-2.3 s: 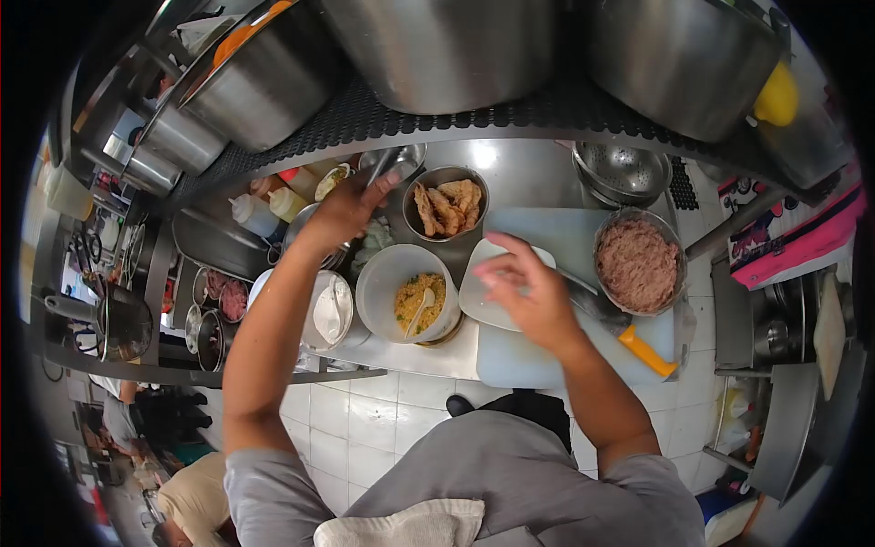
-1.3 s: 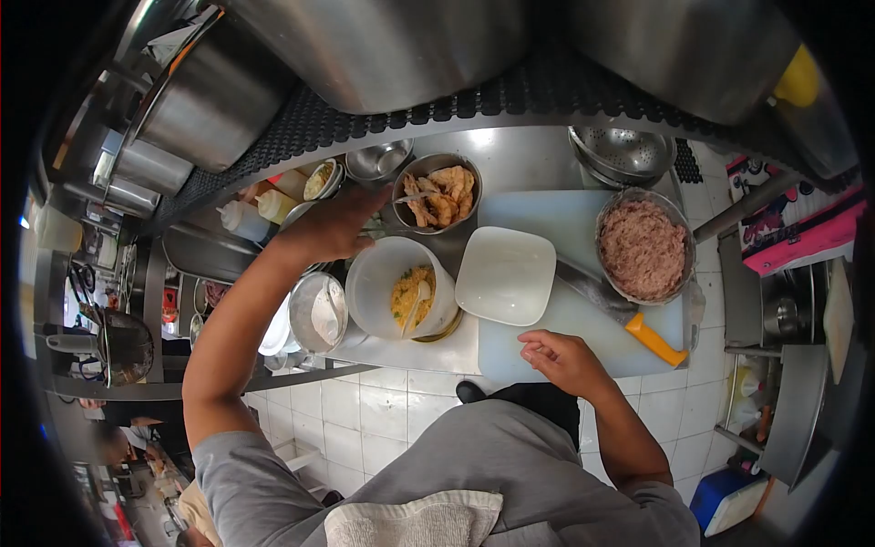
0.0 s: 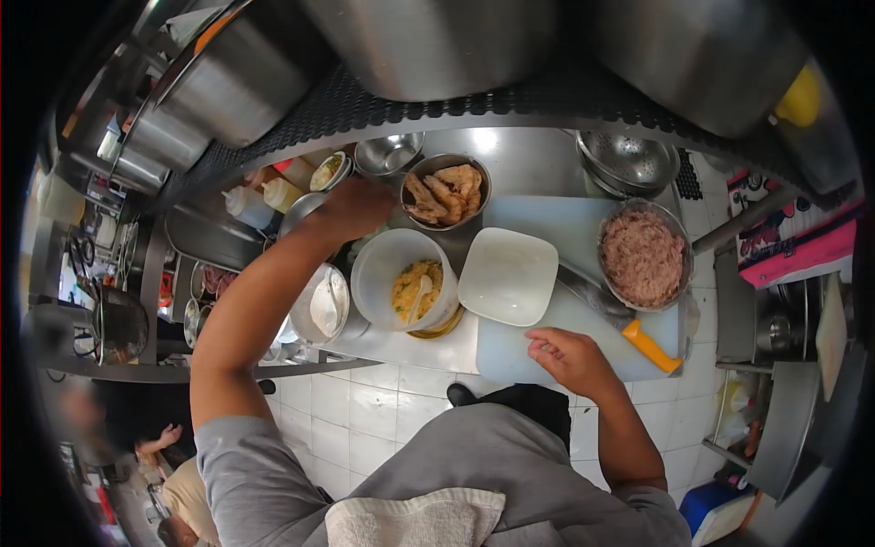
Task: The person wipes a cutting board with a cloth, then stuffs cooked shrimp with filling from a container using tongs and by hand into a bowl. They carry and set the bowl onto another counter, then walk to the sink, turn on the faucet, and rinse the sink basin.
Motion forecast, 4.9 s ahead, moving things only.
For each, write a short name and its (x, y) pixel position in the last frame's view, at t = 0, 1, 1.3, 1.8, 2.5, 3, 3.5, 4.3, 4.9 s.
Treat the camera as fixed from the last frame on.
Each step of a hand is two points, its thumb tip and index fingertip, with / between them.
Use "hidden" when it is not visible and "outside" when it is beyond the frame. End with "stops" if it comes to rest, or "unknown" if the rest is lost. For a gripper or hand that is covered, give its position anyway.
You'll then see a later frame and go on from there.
metal tongs: hidden (360, 462) (372, 466) (440, 412) (469, 324) (466, 312) (454, 360) (307, 282) (348, 266)
cooked orange shrimp: hidden (392, 418) (401, 418) (479, 372) (477, 296) (477, 272) (485, 280) (490, 293) (490, 293)
left hand: (376, 207)/(384, 204) (359, 476)/(352, 456) (375, 478)/(366, 458) (430, 429)/(431, 404) (468, 349)/(467, 326) (462, 341)/(466, 317) (444, 394)/(447, 366) (311, 322)/(292, 278) (343, 278)/(326, 241)
right hand: (534, 352)/(532, 334) (414, 289)/(410, 276) (411, 298)/(408, 282) (411, 261)/(420, 254) (480, 278)/(488, 266) (493, 256)/(495, 252) (505, 278)/(494, 255) (470, 194)/(473, 189) (442, 163)/(456, 166)

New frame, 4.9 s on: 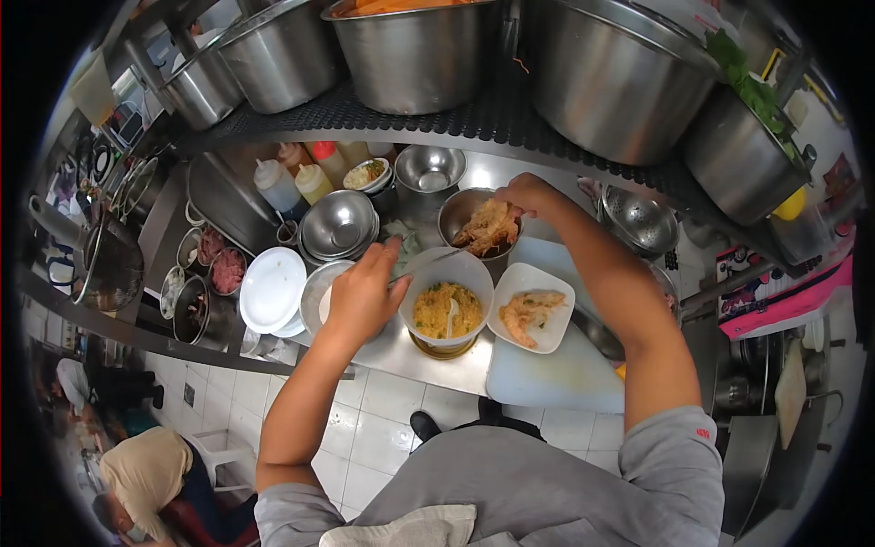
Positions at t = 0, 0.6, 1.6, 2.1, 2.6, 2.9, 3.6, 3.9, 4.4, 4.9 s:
metal tongs: (414, 267) (382, 268) (350, 318) (503, 338) (504, 339) (515, 338) (490, 373) (483, 377) (472, 379) (400, 388)
cooked orange shrimp: (489, 222) (433, 226) (412, 254) (537, 314) (529, 314) (549, 310) (540, 319) stops
left hand: (404, 278)/(399, 238) (370, 285)/(369, 256) (354, 348)/(349, 313) (486, 360)/(490, 338) (494, 358)/(492, 338) (498, 358)/(503, 334) (479, 396)/(473, 365) (472, 401)/(466, 371) (462, 402)/(454, 372) (398, 422)/(387, 375)
right hand: (496, 196)/(507, 201) (453, 205)/(467, 220) (465, 283)/(461, 272) (562, 290)/(558, 281) (549, 300)/(545, 289) (560, 277)/(559, 293) (561, 317)/(565, 305) (550, 314)/(561, 300) (549, 317)/(559, 306) (533, 236)/(537, 222)

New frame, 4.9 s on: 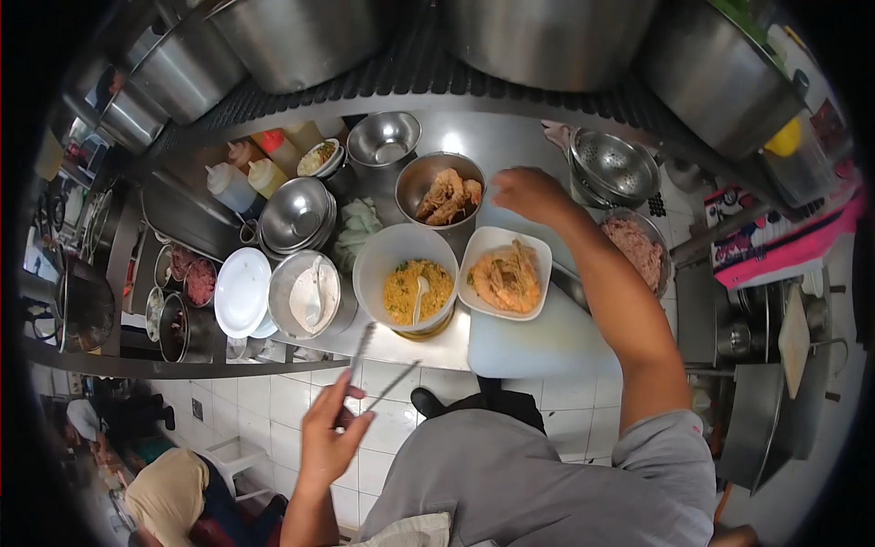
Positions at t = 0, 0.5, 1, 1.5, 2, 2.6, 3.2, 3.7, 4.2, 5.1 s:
metal tongs: (365, 379) (312, 286) (414, 197) (415, 194) (368, 204) (380, 208) (344, 223) (286, 291) (382, 256) (486, 273)
cooked orange shrimp: (446, 196) (439, 195) (431, 203) (441, 195) (431, 190) (416, 165) (374, 179) (307, 234) (423, 201) (506, 245)
left hand: (369, 414)/(349, 367) (319, 331)/(298, 290) (399, 196)/(384, 188) (398, 197)/(387, 194) (369, 202)/(365, 217) (376, 223)/(378, 226) (330, 240)/(326, 213) (281, 311)/(266, 283) (373, 287)/(363, 254) (463, 297)/(456, 282)
right hand: (495, 196)/(498, 180) (449, 171)/(456, 164) (426, 155)/(433, 169) (430, 168)/(442, 181) (418, 183)/(424, 190) (423, 194)/(425, 186) (395, 273)/(388, 265) (418, 305)/(408, 299) (499, 250)/(493, 240) (523, 230)/(518, 218)

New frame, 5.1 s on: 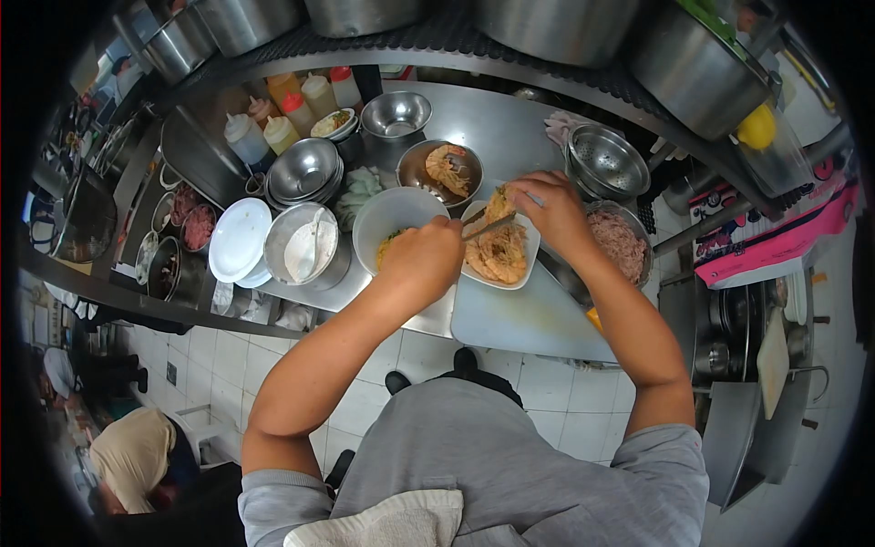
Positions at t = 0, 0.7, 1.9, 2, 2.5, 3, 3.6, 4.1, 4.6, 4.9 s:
metal tongs: (480, 226) (486, 225) (332, 293) (315, 279) (314, 221) (362, 176) (399, 144) (298, 216) (298, 222) (369, 174)
cooked orange shrimp: (500, 208) (520, 218) (513, 250) stops
cooked orange shrimp: (446, 165) (446, 165) (446, 165) (442, 161) (446, 171) (448, 164) (413, 123) (328, 176) (330, 185) (407, 147)
left hand: (456, 245)/(452, 232) (444, 257)/(459, 222) (327, 335)/(311, 287) (317, 322)/(300, 275) (308, 257)/(306, 236) (390, 142)/(388, 158) (384, 162)/(385, 167) (293, 239)/(286, 212) (291, 247)/(283, 217) (358, 196)/(354, 168)
right hand: (517, 193)/(513, 183) (517, 185)/(520, 197) (477, 172)/(479, 162) (459, 155)/(458, 148) (451, 146)/(452, 139) (448, 144)/(457, 138) (430, 155)/(431, 145) (399, 257)/(392, 255) (389, 248)/(385, 241) (408, 237)/(400, 224)

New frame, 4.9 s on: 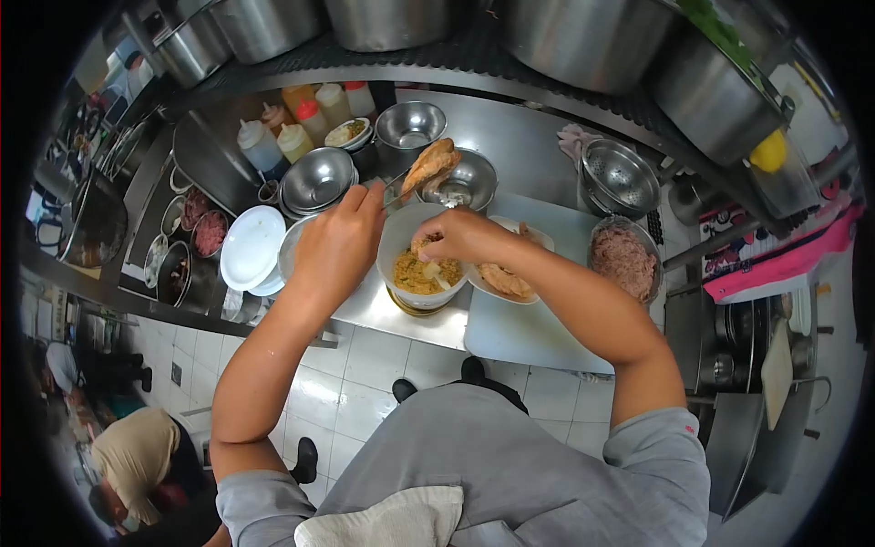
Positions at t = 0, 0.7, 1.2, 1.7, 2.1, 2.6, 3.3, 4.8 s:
metal tongs: (392, 191) (492, 231) (477, 234) (426, 279) (443, 336) (459, 331) (490, 278) (490, 272)
cooked orange shrimp: (431, 165) (505, 222) (502, 210) (505, 240) (494, 258) (496, 262) (520, 248) (523, 241)
left hand: (381, 214)/(378, 185) (464, 244)/(465, 223) (455, 249)/(456, 233) (412, 315)/(406, 281) (433, 366)/(427, 332) (453, 358)/(448, 329) (493, 287)/(487, 274) (493, 272)/(489, 260)
right hand: (427, 253)/(419, 240) (512, 200)/(509, 188) (522, 223)/(524, 195) (529, 228)/(518, 216) (509, 247)/(498, 240) (513, 256)/(494, 240) (527, 258)/(540, 238) (538, 250)/(551, 233)

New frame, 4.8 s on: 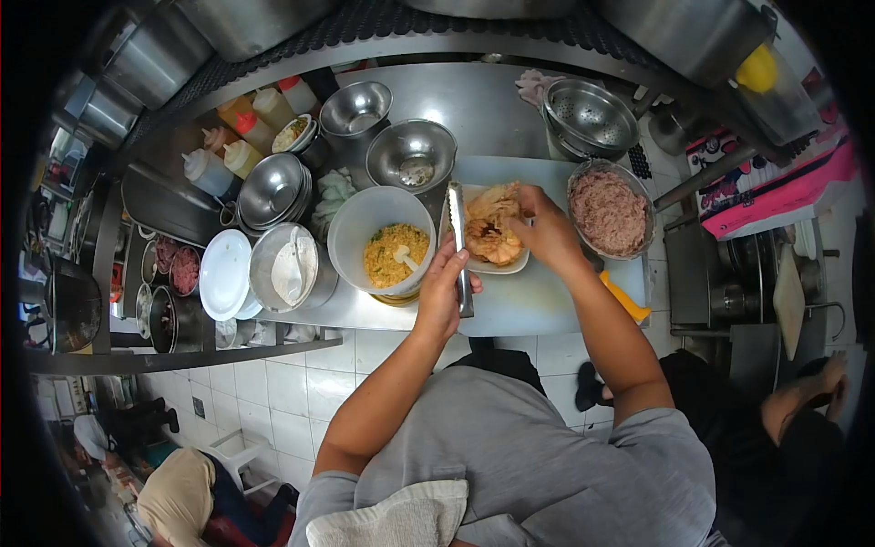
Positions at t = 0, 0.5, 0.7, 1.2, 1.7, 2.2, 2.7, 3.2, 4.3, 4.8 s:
metal tongs: (461, 249) (464, 254) (463, 261) (458, 269) (446, 289) (382, 366) (377, 374) (374, 372) (380, 367) (361, 379)
cooked orange shrimp: (492, 206) (482, 211) (477, 217) stops
left hand: (463, 249)/(459, 235) (467, 258)/(465, 245) (466, 264)/(465, 249) (463, 274)/(462, 259) (450, 299)/(450, 282) (385, 389)/(371, 362) (384, 398)/(363, 374) (378, 393)/(359, 369) (381, 390)/(365, 362) (364, 400)/(344, 375)
right hand: (509, 214)/(522, 192) (488, 216)/(486, 183) (477, 224)/(473, 195) (482, 231)/(472, 206) (492, 198)/(481, 173) (384, 238)/(371, 230) (376, 251)/(380, 249) (388, 205)/(382, 200) (503, 202)/(503, 202) (485, 167)/(480, 151)

